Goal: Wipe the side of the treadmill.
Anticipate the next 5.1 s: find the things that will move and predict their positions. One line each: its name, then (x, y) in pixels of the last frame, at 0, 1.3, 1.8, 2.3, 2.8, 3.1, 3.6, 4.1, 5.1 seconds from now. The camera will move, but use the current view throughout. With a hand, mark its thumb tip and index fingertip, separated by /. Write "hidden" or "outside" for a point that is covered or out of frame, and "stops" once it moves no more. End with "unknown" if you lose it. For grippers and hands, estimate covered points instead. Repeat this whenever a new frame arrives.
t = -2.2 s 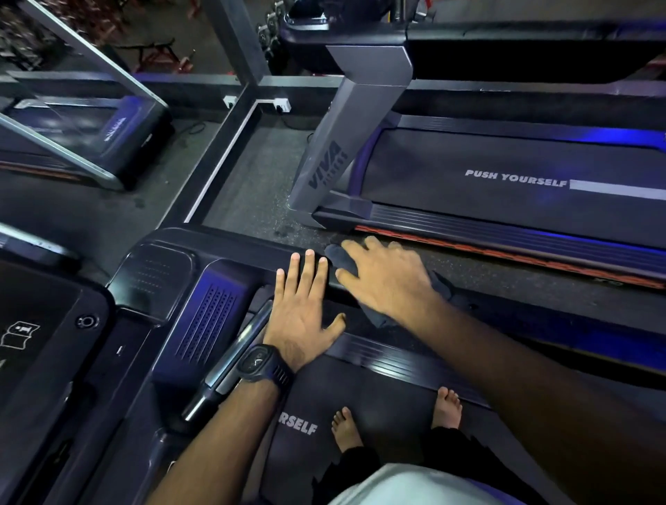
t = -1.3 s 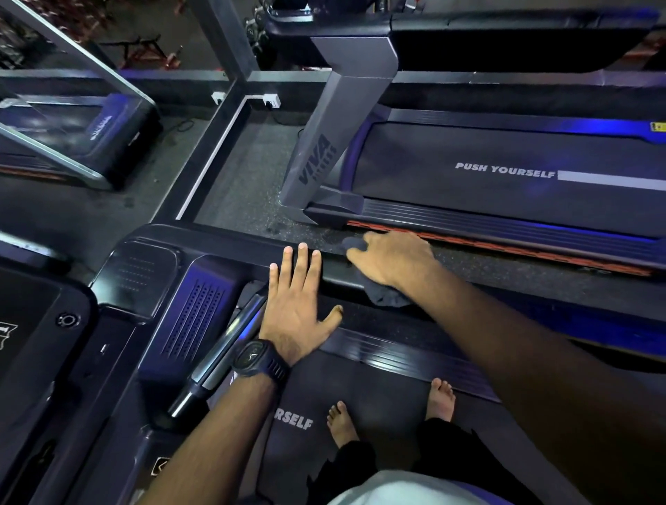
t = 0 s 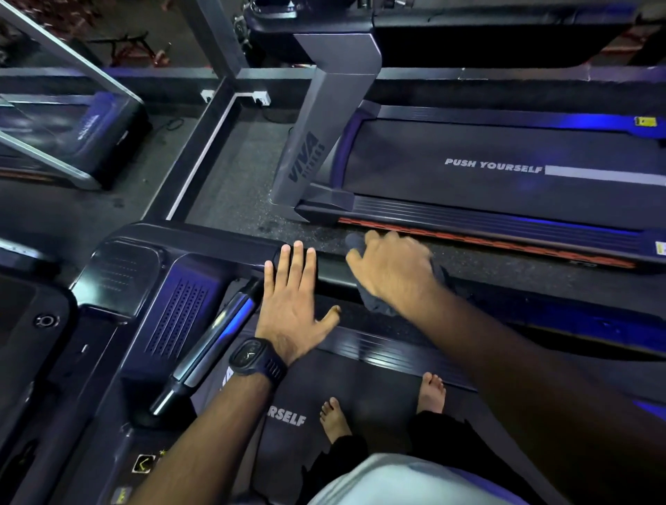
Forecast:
dark grey cleaning cloth: (391, 275) (408, 278) (402, 277) (404, 278) (422, 279) (421, 280) (436, 280) (459, 287) (470, 289)
left hand: (337, 307)/(308, 250) (354, 307)/(324, 252) (358, 310)/(329, 253) (356, 309)/(331, 253) (368, 309)/(340, 254) (371, 309)/(343, 254) (384, 310)/(354, 255) (396, 317)/(365, 258) (417, 321)/(386, 261)
right hand: (355, 247)/(375, 244) (364, 270)/(380, 244) (358, 274)/(365, 244) (367, 251)/(378, 244) (389, 245)/(402, 252) (376, 259)/(386, 249) (400, 247)/(407, 252) (417, 263)/(431, 253) (425, 268)/(436, 259)

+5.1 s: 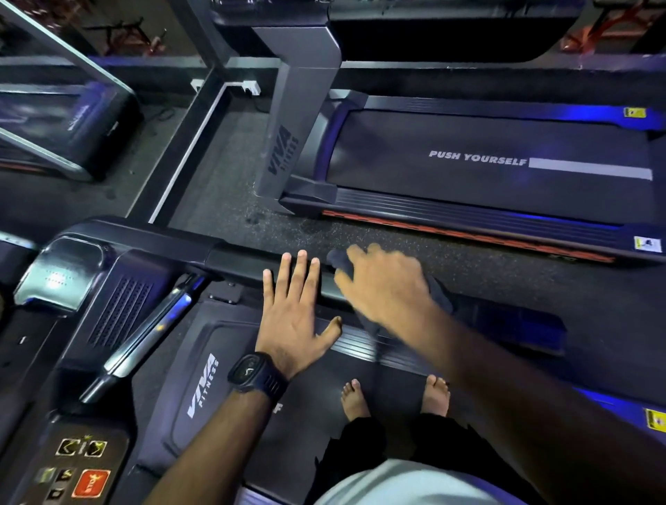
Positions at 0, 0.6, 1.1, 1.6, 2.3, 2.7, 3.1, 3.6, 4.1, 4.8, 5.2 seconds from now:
dark grey cleaning cloth: (387, 288) (409, 292) (410, 293) (420, 297) (438, 299) (452, 303) (453, 305) (463, 306) (472, 307) (487, 310) (496, 312)
left hand: (337, 319)/(312, 261) (345, 321)/(321, 263) (351, 324)/(328, 265) (362, 324)/(341, 267) (378, 333)/(355, 272) (386, 333)/(359, 272) (387, 338)/(364, 275) (397, 340)/(372, 276) (410, 342)/(382, 278) (431, 349)/(400, 283) (439, 352)/(408, 284)
right hand: (342, 268)/(361, 258) (364, 274)/(384, 260) (366, 300)/(383, 270) (375, 273)/(386, 261) (390, 291)/(405, 264) (405, 306)/(423, 277) (407, 311)/(423, 280) (414, 285)/(427, 269) (435, 275)/(445, 272) (439, 295)/(447, 273) (451, 294)/(457, 278)

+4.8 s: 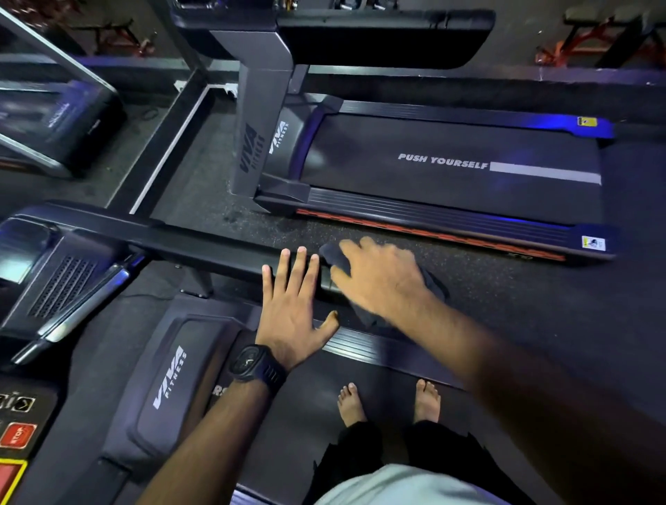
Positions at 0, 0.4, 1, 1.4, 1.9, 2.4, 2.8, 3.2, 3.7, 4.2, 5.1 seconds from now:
dark grey cleaning cloth: (381, 279) (388, 281) (415, 290) (422, 291) (422, 292) (415, 297) (425, 325) (437, 351) (399, 317) (385, 319) (353, 302)
left hand: (333, 315)/(312, 258) (340, 317)/(317, 259) (351, 321)/(329, 260) (358, 319)/(334, 259) (364, 323)/(340, 263) (353, 329)/(355, 265) (336, 328)/(365, 269) (356, 318)/(393, 273) (342, 299)/(397, 284) (341, 299)/(392, 284) (319, 285)/(359, 271)
right hand: (336, 265)/(351, 248) (346, 264)/(361, 253) (367, 279)/(389, 251) (381, 268)/(401, 260) (372, 286)/(393, 250) (366, 287)/(387, 254) (399, 308)/(440, 285) (428, 330)/(475, 330) (408, 305)/(453, 330) (399, 321)/(430, 339) (348, 290)/(389, 310)

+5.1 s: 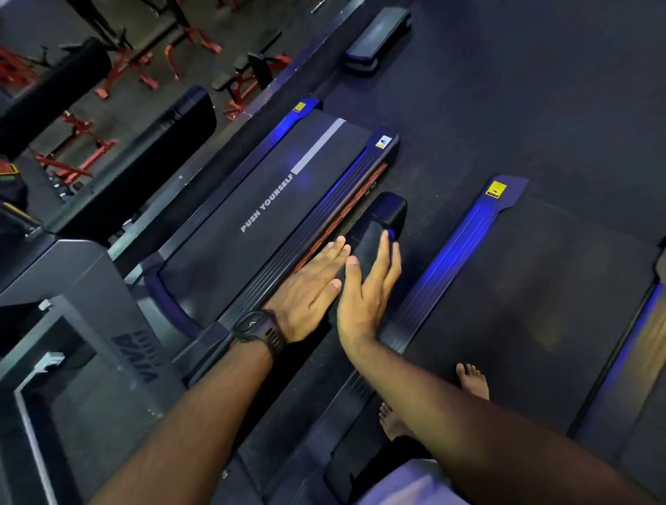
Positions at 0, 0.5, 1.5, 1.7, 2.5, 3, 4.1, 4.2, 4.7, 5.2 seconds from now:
dark grey cleaning cloth: (366, 258) (366, 275) (350, 289) (354, 301) (340, 318) (325, 319) (313, 337) (318, 331) (316, 343) (301, 353)
left hand: (339, 279)/(342, 243) (329, 293)/(335, 257) (328, 303)/(327, 266) (322, 312)/(323, 273) (309, 321)/(313, 284) (297, 334)/(300, 296) (281, 363)/(284, 321) (279, 365)/(282, 323) (271, 376)/(275, 332) (268, 381)/(271, 337)
right hand: (355, 256)/(386, 231) (370, 261)/(397, 247) (344, 282)/(373, 262) (365, 283)/(384, 277) (336, 305)/(362, 291) (315, 315)/(346, 293) (298, 336)/(334, 312) (306, 326)/(339, 301) (320, 328)/(348, 318) (291, 350)/(327, 329)

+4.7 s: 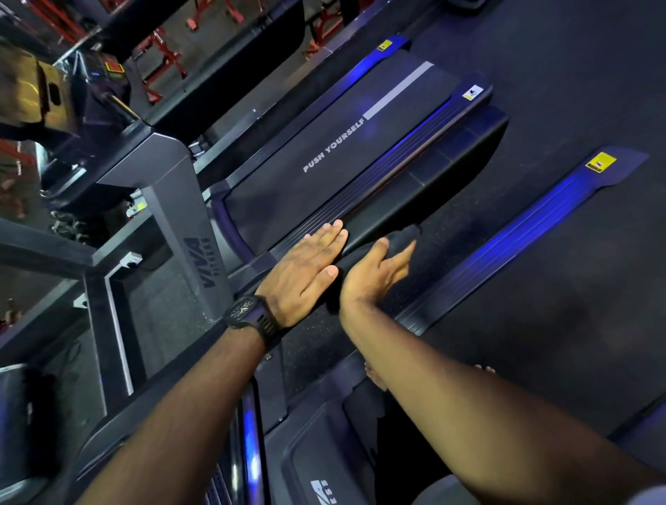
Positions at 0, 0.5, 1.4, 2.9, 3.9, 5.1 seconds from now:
dark grey cleaning cloth: (375, 256) (361, 257) (357, 252) (333, 282) (299, 317) (227, 459)
left hand: (332, 264)/(341, 231) (329, 268)/(336, 234) (310, 281)/(317, 248) (288, 302)/(293, 265) (266, 322)/(270, 283) (248, 487)/(196, 484)
right hand: (383, 240)/(412, 240) (353, 250)/(391, 241) (351, 243)/(389, 230) (330, 271)/(361, 262) (286, 308)/(322, 299) (228, 495)/(194, 468)

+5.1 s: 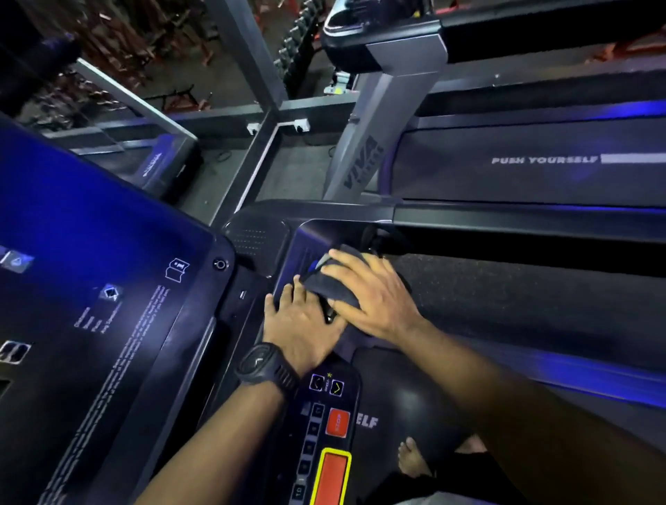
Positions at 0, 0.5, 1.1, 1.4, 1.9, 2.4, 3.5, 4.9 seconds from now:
dark grey cleaning cloth: (346, 279) (345, 296) (346, 280) (358, 268) (355, 274) (321, 310) outside hidden
left hand: (342, 306)/(309, 277) (333, 331)/(279, 302) (333, 334)/(285, 303) (338, 328)/(289, 296) (332, 334)/(278, 305) (334, 311)/(288, 272) unknown
right hand: (332, 298)/(325, 265) (320, 319)/(319, 300) (323, 303)/(329, 291) (325, 279)/(334, 272) (322, 296)/(333, 274) (320, 281)/(309, 284) unknown

